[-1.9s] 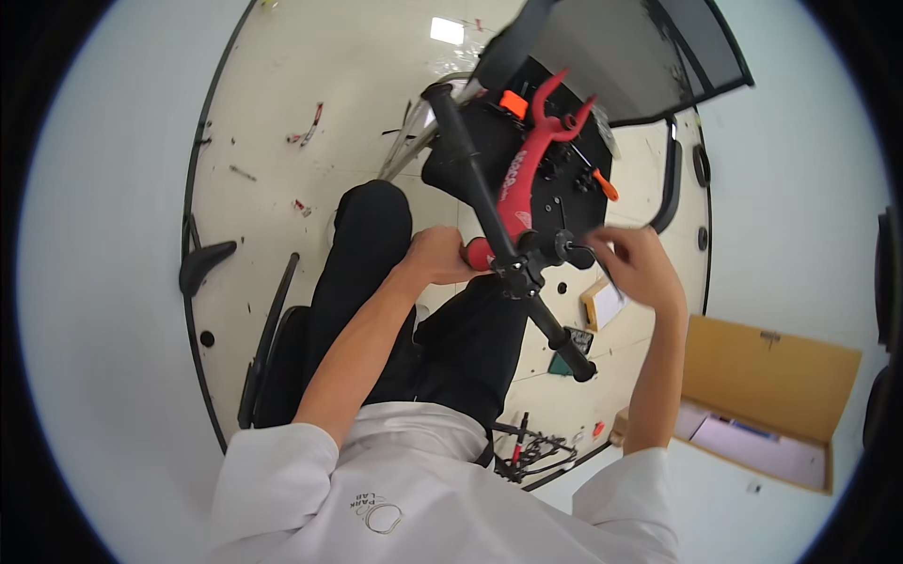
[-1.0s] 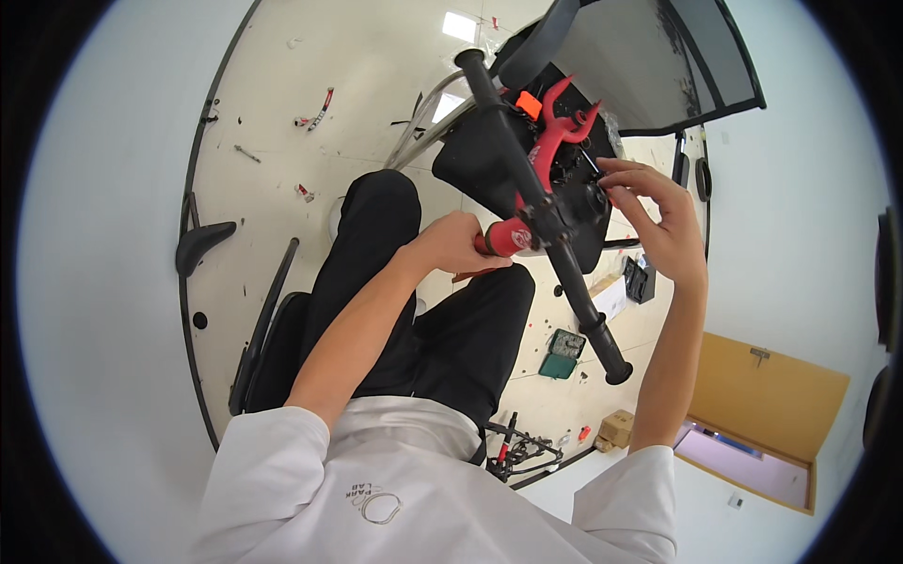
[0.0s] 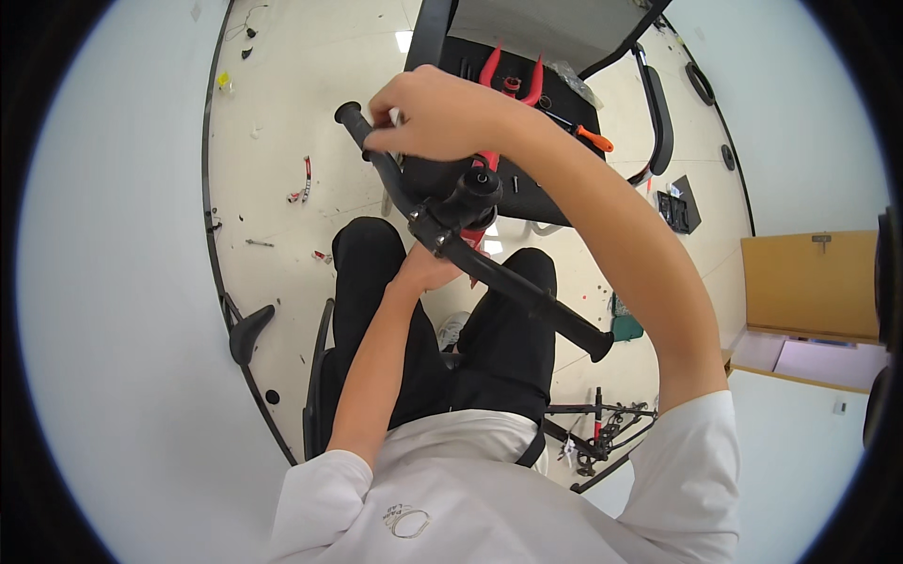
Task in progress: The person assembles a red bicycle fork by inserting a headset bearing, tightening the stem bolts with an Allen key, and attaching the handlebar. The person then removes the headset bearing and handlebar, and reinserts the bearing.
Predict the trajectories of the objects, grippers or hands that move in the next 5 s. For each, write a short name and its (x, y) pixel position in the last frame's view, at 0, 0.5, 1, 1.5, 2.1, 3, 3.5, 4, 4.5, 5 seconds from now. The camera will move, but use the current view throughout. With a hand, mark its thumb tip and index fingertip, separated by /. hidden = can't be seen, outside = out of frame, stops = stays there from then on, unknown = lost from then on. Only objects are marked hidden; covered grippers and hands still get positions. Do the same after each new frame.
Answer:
red bicycle frame with fork and black handlebar: (487, 162) (479, 168) (470, 173) (489, 129) (488, 167) (442, 160) (481, 166) (495, 182) (487, 175) (482, 179)
large black Allen key: (503, 166) (511, 144) (449, 207) (454, 243) (460, 283) (361, 105) (507, 170) (560, 212) (543, 232) (519, 228)
left hand: (483, 258)/(476, 253) (485, 259)/(467, 242) (471, 244)/(461, 232) (481, 243)/(469, 231) (477, 259)/(471, 252) (458, 231)/(444, 244) (476, 247)/(468, 246) (484, 256)/(466, 252) (480, 245)/(465, 253) (467, 250)/(455, 255)
right hand: (375, 145)/(408, 133) (559, 124)/(565, 148) (460, 291)/(500, 274) (389, 279)/(408, 195) (478, 320)/(470, 270) (533, 132)/(518, 124) (534, 156)/(535, 158) (579, 219)/(599, 232) (575, 266)/(552, 239) (546, 260)/(547, 255)

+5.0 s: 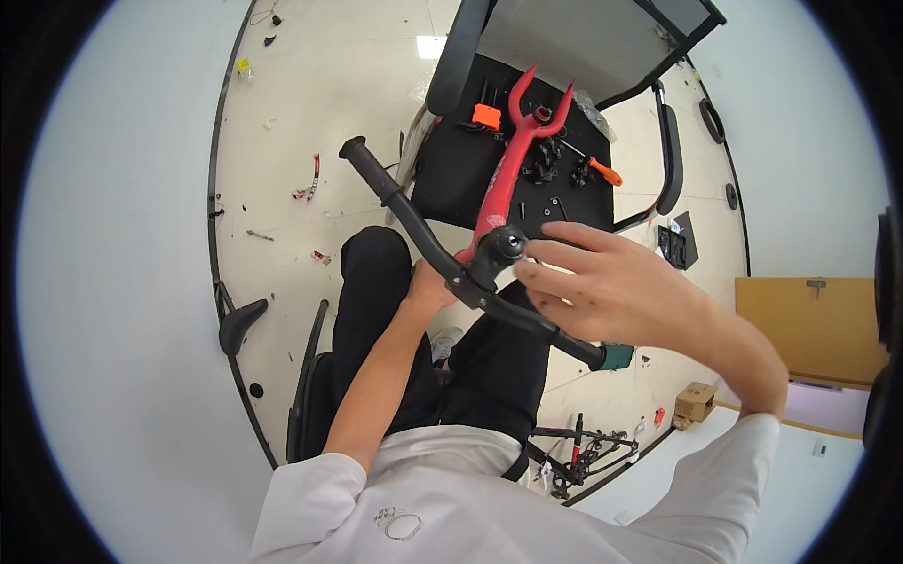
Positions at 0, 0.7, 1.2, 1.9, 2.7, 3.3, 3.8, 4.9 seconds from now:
red bicycle frame with fork and black handlebar: (497, 202) (509, 170) (501, 179) (499, 202) (483, 212) (448, 211) (444, 206) (444, 224)
large black Allen key: (533, 262) (488, 317) (468, 295) (491, 309) (579, 205) (576, 209) (576, 209) hidden
thin black Allen key: (562, 210) (562, 210) (562, 210) (562, 210) (562, 210) (554, 211) (557, 211) (576, 101)
left hand: (473, 270)/(460, 274) (477, 279)/(464, 271) (478, 272)/(465, 267) (476, 282)/(462, 277) (476, 287)/(467, 278) (458, 284)/(438, 299) (450, 277)/(431, 296) (439, 304)/(432, 312)
right hand: (555, 298)/(557, 293) (495, 324)/(498, 251) (446, 267)/(481, 256) (515, 266)/(507, 249) (591, 219)/(599, 216) (541, 207)/(542, 205) (548, 212)/(551, 206) (571, 100)/(556, 105)

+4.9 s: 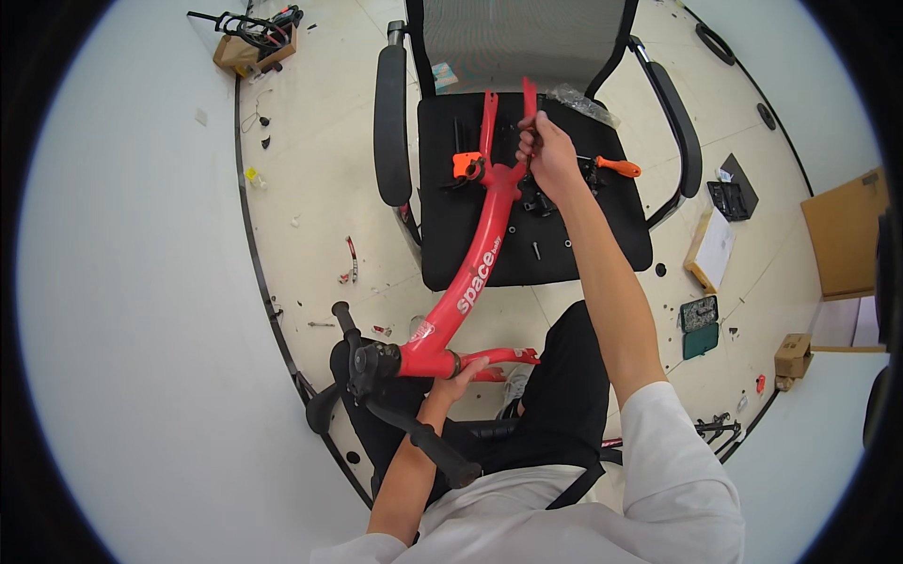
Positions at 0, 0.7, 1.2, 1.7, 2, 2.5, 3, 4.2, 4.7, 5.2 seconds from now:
red bicycle frame with fork and black handlebar: (470, 282) (472, 294) (474, 294) (477, 291) (478, 293) (480, 294) (480, 294) (479, 293) (485, 302) (494, 304)
thin black Allen key: (538, 117) (515, 110) (511, 111) (527, 127) (522, 114) (513, 105) (495, 109) (534, 115) (530, 113) (546, 124)
left hand: (484, 362)/(482, 368) (490, 367)/(488, 370) (491, 371)/(488, 369) (496, 373)/(490, 359) (495, 375)/(485, 359) (497, 374)/(481, 354) (499, 372)/(484, 352) (498, 366)/(491, 359) (498, 372)/(491, 352) (502, 365)/(484, 374)
right hand: (538, 113)/(525, 126) (516, 107)/(510, 120) (510, 108)/(507, 121) (529, 117)/(523, 128) (521, 111)/(513, 125) (511, 106)/(508, 122) (492, 108)/(499, 124) (532, 110)/(529, 130) (522, 111)/(518, 133) (528, 115)/(546, 133)

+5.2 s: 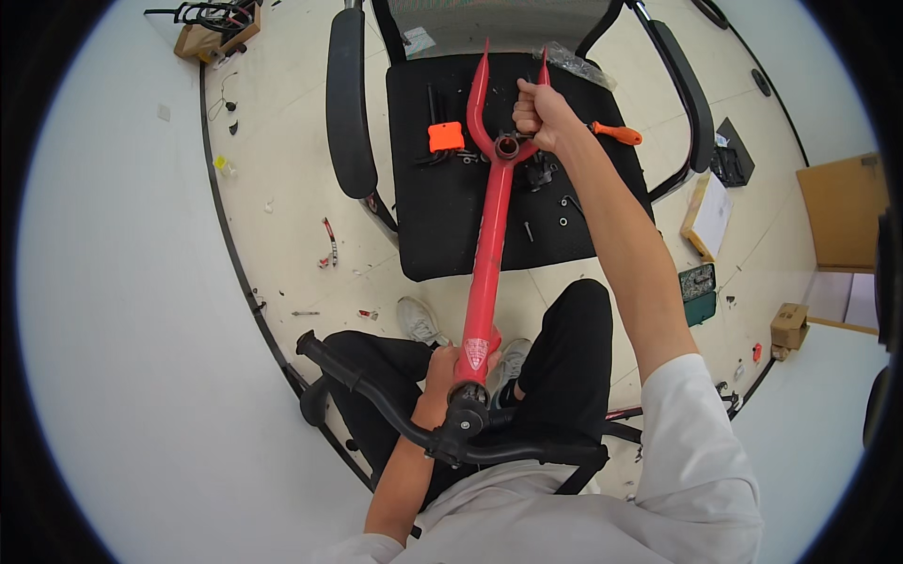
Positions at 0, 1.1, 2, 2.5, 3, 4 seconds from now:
red bicycle frame with fork and black handlebar: (484, 288) (482, 282) (484, 279) (484, 276) (460, 265) (454, 268)
thin black Allen key: (536, 87) (539, 175) (536, 181) (539, 160) (519, 144) (499, 141)
left hand: (497, 355)/(479, 364) (492, 354)/(480, 347) (486, 357)/(474, 346) (495, 351)/(476, 356) (481, 353)/(464, 352) (464, 350)/(450, 376)
right hand: (514, 77)/(536, 97) (536, 204)/(523, 187) (536, 182)/(531, 183) (532, 174)/(533, 176) (518, 158)/(524, 151) (504, 154)/(506, 146)

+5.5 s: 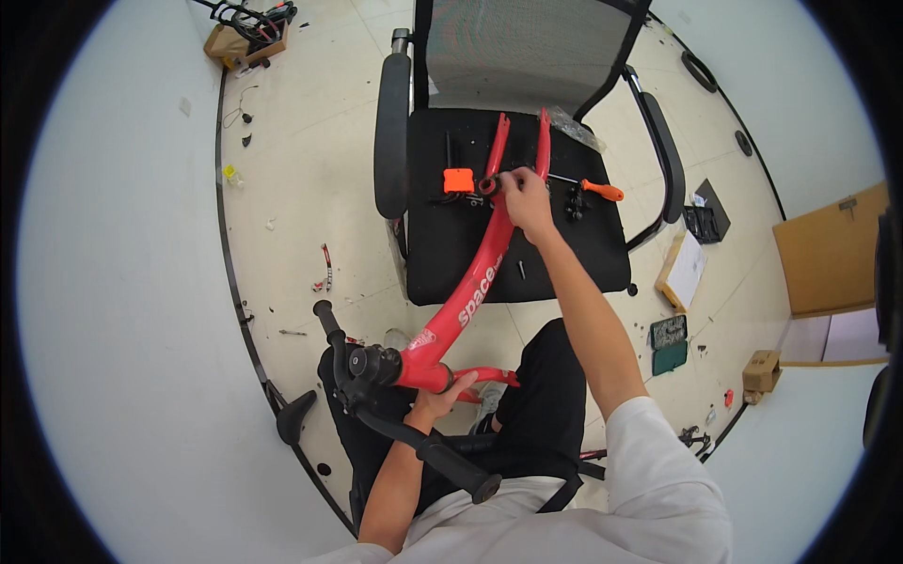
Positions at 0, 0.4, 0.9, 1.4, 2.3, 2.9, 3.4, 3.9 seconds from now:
thin black Allen key: (508, 176) (547, 169) (518, 173) (521, 173) (524, 173) (539, 171) stops
right hand: (517, 167)/(519, 175) (577, 141)/(571, 164) (559, 138)/(557, 158) (561, 142)/(562, 164) (529, 162)/(518, 169) (517, 171)/(513, 173) (512, 175)/(513, 175) (526, 171)/(520, 168)

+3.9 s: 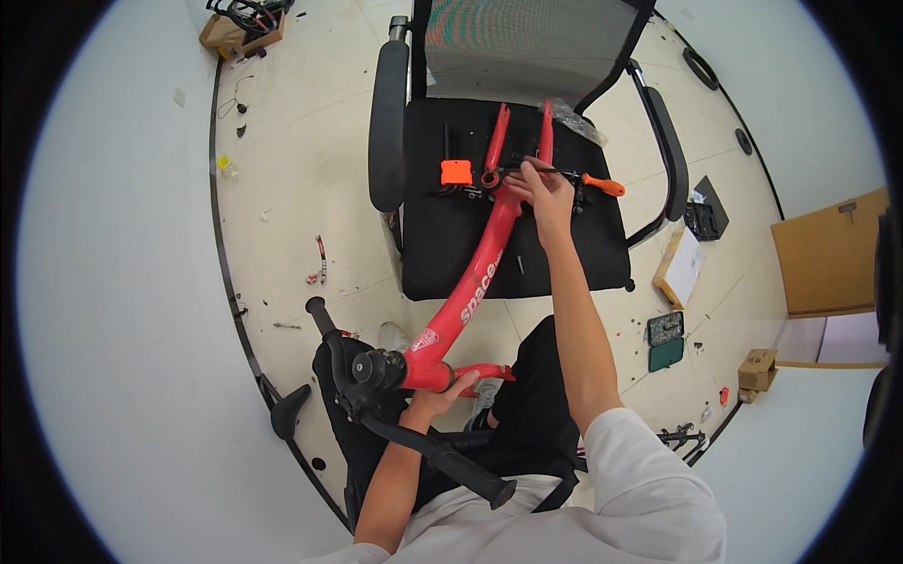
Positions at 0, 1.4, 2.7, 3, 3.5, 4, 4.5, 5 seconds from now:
red bicycle frame with fork and black handlebar: (464, 298) (461, 297) (468, 297) (464, 295) (459, 301) (459, 299) (467, 289) (509, 262)
thin black Allen key: (542, 171) (535, 168) (536, 170) (532, 171) (537, 173) (546, 178) (594, 221) (610, 253)
left hand: (471, 376)/(465, 380) (469, 376)/(470, 381) (473, 375)/(467, 379) (473, 373)/(465, 378) (475, 375)/(457, 384) (475, 370)/(459, 379) (477, 371)/(456, 377) (515, 361)/(502, 352)
right hand: (530, 164)/(523, 160) (586, 173)/(569, 158) (575, 152)/(559, 148) (581, 156)/(562, 144) (578, 169)/(561, 165) (578, 170)/(566, 166) (584, 214)/(597, 204) (484, 348)/(482, 347)

